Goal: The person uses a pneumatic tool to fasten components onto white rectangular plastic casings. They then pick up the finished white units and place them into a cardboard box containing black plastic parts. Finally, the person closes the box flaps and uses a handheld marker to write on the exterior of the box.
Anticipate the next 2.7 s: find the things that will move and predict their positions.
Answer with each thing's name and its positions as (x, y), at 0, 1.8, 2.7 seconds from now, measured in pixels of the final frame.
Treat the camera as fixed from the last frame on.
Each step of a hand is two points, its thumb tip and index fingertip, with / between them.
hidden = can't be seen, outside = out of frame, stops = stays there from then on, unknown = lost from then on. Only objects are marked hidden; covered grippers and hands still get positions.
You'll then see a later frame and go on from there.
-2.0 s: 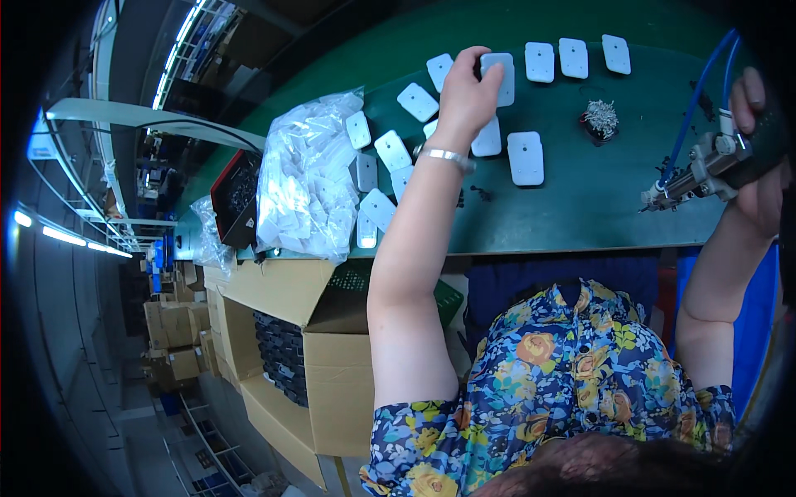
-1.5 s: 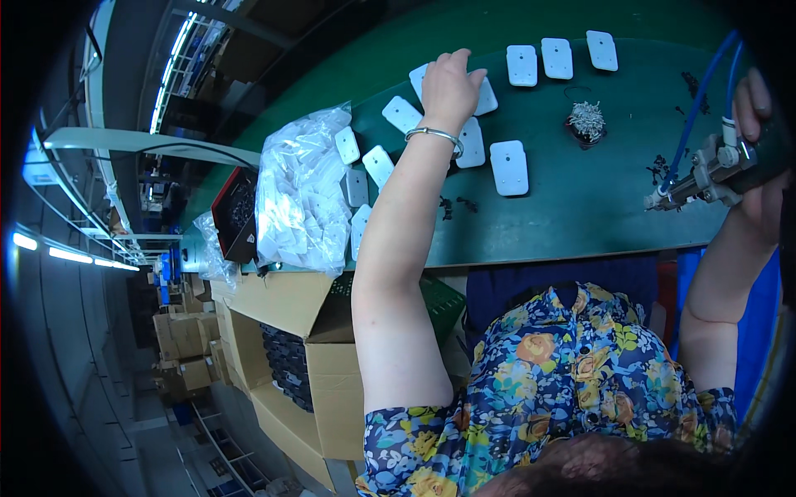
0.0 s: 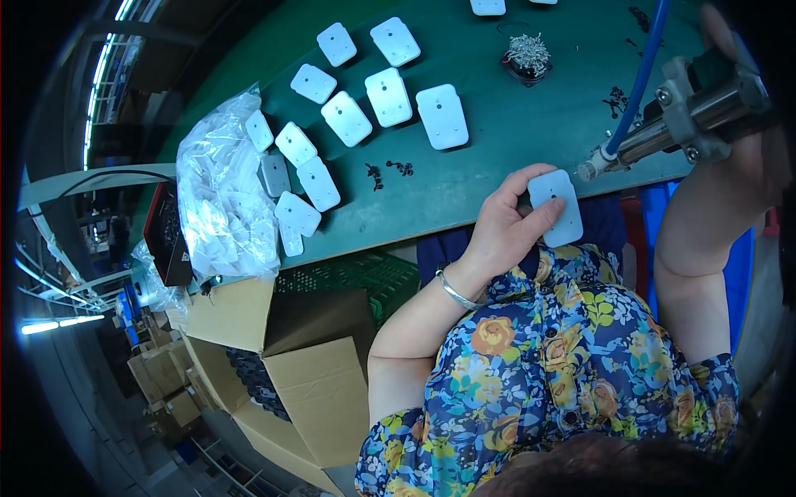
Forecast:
pneumatic screwdriver with blue hose: (684, 118) (694, 144) hidden
white-faced black plastic casing: (555, 207) (552, 177) (564, 174)
left hand: (562, 207)/(557, 175) (547, 173)/(543, 142) (555, 181)/(547, 142)

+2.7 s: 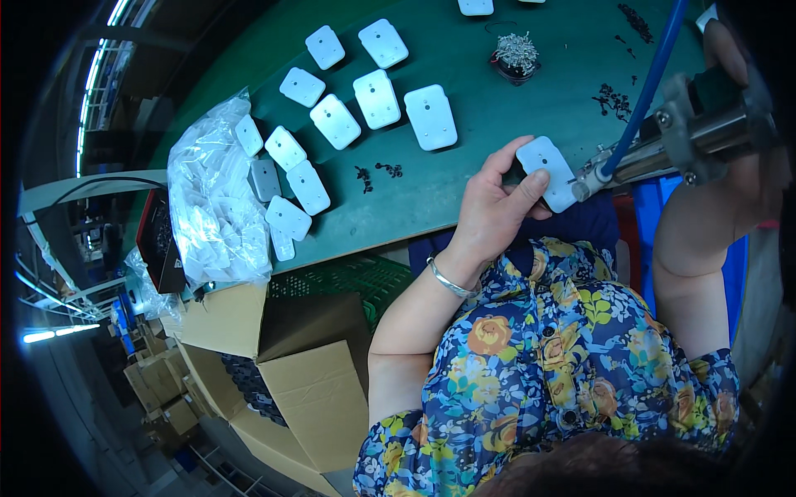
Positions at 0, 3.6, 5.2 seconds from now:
pneumatic screwdriver with blue hose: hidden (667, 113) (680, 135)
white-faced black plastic casing: (549, 174) (407, 22) (407, 22)
white-faced black plastic casing: (475, 6) (557, 197) (543, 172)
left hand: (541, 181)/(532, 142) (557, 196)/(558, 175) (540, 171)/(534, 142)

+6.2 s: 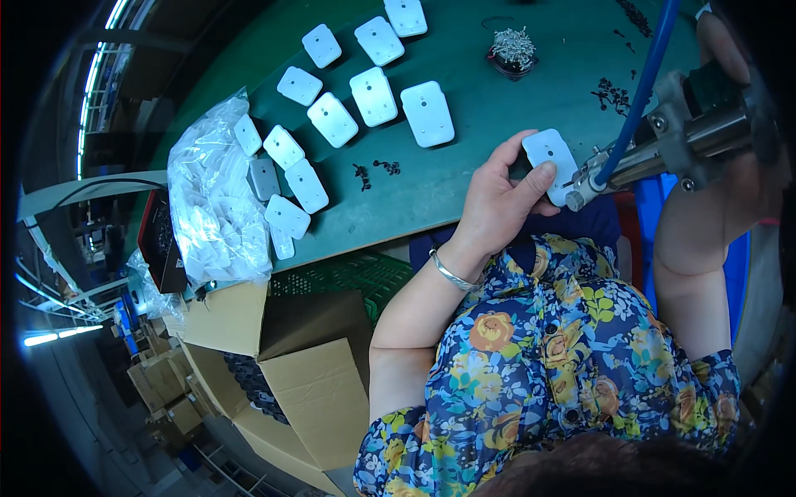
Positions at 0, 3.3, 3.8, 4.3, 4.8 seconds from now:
pneumatic screwdriver with blue hose: (684, 139) (689, 121) (705, 138) (721, 155) (705, 153)
white-faced black plastic casing: (552, 166) (502, 138) stops
white-faced black plastic casing: hidden (594, 201) (572, 203) (593, 182) (588, 172)
left hand: (552, 174)/(545, 135) (585, 198)/(576, 169) (564, 201)/(558, 171) (569, 166)/(571, 147) (566, 155)/(569, 138)

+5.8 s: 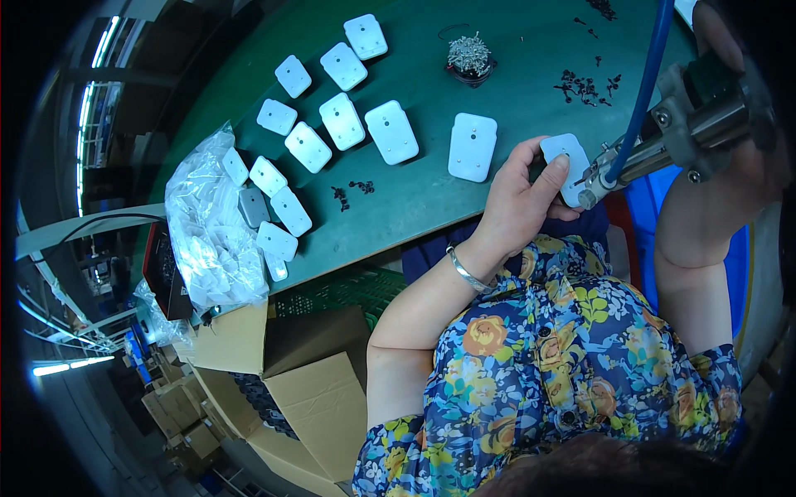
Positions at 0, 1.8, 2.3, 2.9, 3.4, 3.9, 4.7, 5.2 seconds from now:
white-faced black plastic casing: (568, 169) (448, 251) (440, 261) (345, 364) (334, 387) (340, 395) (325, 302) (335, 305)
white-faced black plastic casing: (276, 241) (276, 241) (276, 241) (276, 241) (277, 273) (302, 377) (321, 310) (316, 334)
left hand: (565, 161)/(561, 147) (422, 286)/(429, 263) (391, 326)/(392, 292) (277, 408)/(267, 379) (264, 417)/(268, 383) (300, 406)/(303, 401) (296, 321)/(300, 331) (305, 334)/(325, 331)

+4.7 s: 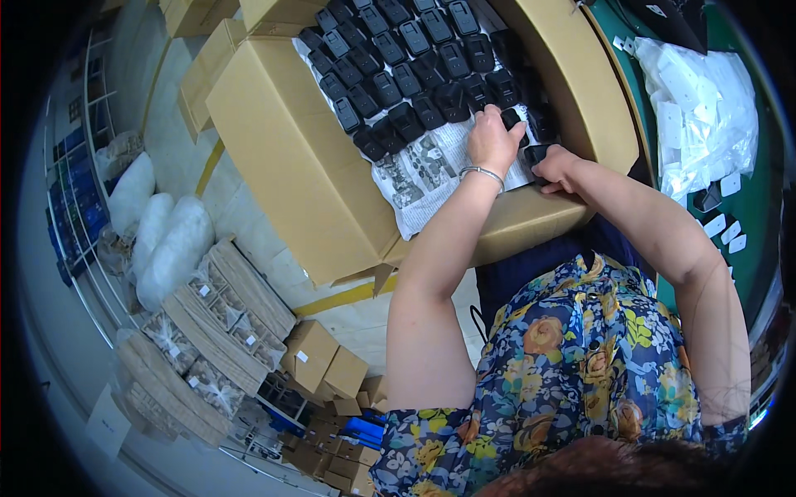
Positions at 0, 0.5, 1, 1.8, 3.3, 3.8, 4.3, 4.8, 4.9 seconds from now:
white-faced black plastic casing: (536, 157) (510, 152) (484, 124) hidden (465, 126) stops
white-faced black plastic casing: (682, 229) (682, 229) (682, 229) (682, 229) (495, 198) (438, 161) (443, 138) stops
white-faced black plastic casing: (660, 239) (660, 239) (660, 239) (660, 239) (526, 182) (518, 173) (492, 173) (468, 158) (459, 159)
left hand: (522, 128)/(497, 119) (511, 144)/(498, 146) (494, 130)/(465, 132) (641, 233)/(665, 214) (486, 194)/(484, 169) (444, 153)/(429, 145) (457, 139)/(429, 138) (441, 145)/(435, 144) (445, 152)/(450, 149)
right hand: (531, 170)/(533, 165) (506, 161)/(508, 154) (501, 196)/(502, 177) (639, 254)/(676, 237) (537, 228)/(524, 147) (517, 212)/(520, 145) (505, 200)/(497, 143) (486, 178)/(471, 130) (476, 180)/(461, 131)

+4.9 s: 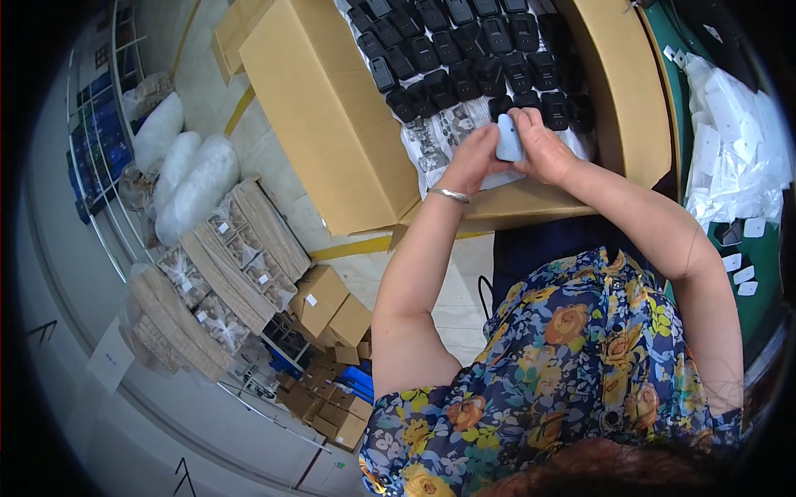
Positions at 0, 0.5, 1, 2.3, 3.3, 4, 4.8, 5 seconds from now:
white-faced black plastic casing: (509, 138) (475, 130) (459, 116) (459, 116) (459, 116) (459, 116) hidden hidden
white-faced black plastic casing: (703, 277) (703, 277) (703, 277) (724, 263) (503, 143) (423, 140) hidden hidden
white-faced black plastic casing: (729, 232) (729, 232) (729, 232) (730, 225) (430, 121) (439, 125) hidden hidden
left hand: (495, 128)/(500, 125) (479, 129)/(472, 117) (469, 126)/(440, 106) (722, 247)/(727, 243) (443, 130)/(418, 114) (426, 141)/(412, 133) (724, 242)/(735, 219) (733, 261)/(739, 234)
right hand: (521, 161)/(515, 110) (520, 174)/(517, 126) (676, 247)/(683, 235) (719, 258)/(734, 255) (488, 144)/(489, 126) (454, 172)/(454, 145) (726, 268)/(741, 275) (722, 262)/(738, 264)

